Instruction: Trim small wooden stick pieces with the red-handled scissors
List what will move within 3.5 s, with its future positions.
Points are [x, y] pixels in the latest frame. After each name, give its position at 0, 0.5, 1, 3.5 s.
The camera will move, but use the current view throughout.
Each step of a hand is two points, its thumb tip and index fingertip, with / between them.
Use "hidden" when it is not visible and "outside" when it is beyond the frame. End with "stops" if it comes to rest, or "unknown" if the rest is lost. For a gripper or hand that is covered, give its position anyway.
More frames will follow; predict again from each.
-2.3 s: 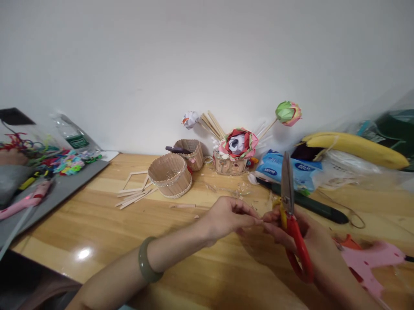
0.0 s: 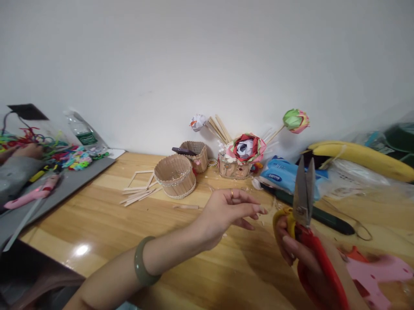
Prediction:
red and yellow handled scissors: [302, 226] [296, 226] [290, 226] [304, 232]
small wooden stick piece: [265, 212] [264, 209] [267, 201] [271, 236]
left hand: [265, 208]/[258, 207] [262, 204]/[256, 205] [259, 206]/[265, 202] [269, 233]/[268, 234]

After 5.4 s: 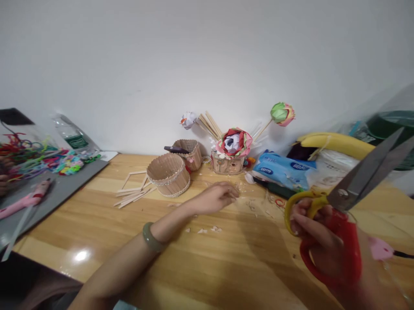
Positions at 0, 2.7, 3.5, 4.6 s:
red and yellow handled scissors: [335, 209] [296, 218] [299, 217] [298, 220]
left hand: [232, 198]/[237, 198] [265, 228]/[258, 223] [268, 225]/[260, 219] [272, 221]/[266, 218]
right hand: [294, 212]/[300, 217] [264, 223]/[275, 220] [263, 221]/[277, 215] [262, 221]/[273, 220]

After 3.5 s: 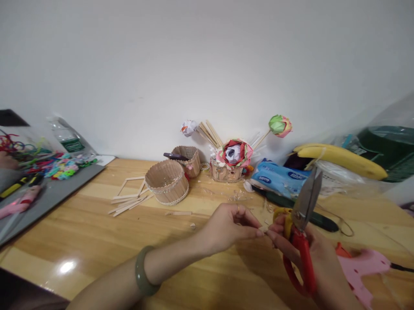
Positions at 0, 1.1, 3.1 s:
small wooden stick piece: [264, 229] [266, 229] [241, 191]
left hand: [268, 237]/[259, 230] [272, 233]/[266, 230] [240, 194]/[238, 193]

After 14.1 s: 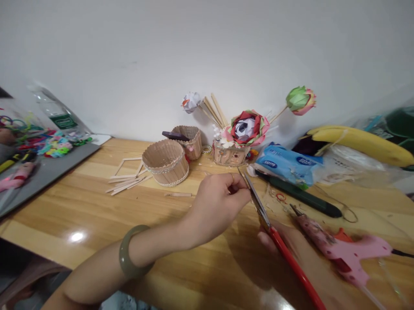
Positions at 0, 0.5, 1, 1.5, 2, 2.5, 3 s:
red and yellow handled scissors: hidden hidden hidden [269, 228] [270, 226] [327, 227] [327, 227]
small wooden stick piece: [252, 195] [251, 194] [250, 192] [253, 197] [254, 195] [268, 220] [270, 219]
left hand: [246, 193]/[248, 201] [246, 195]/[250, 203] [246, 192]/[251, 199] [247, 195]/[250, 203] [250, 194]/[253, 201] [270, 216]/[268, 220] [270, 222]/[271, 218]

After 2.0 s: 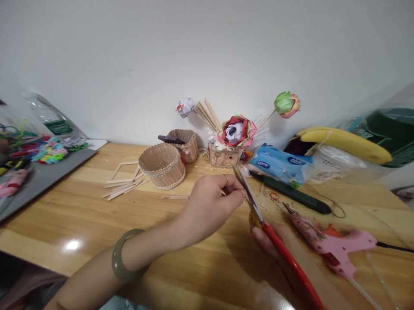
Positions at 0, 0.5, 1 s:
red and yellow handled scissors: [262, 224] [312, 222] [312, 222]
small wooden stick piece: [245, 195] [260, 218] [261, 217]
left hand: [241, 193]/[244, 200] [260, 214]/[259, 218] [261, 219]/[262, 216]
right hand: [249, 226]/[262, 248] [260, 219]/[267, 219] [260, 218]/[269, 226]

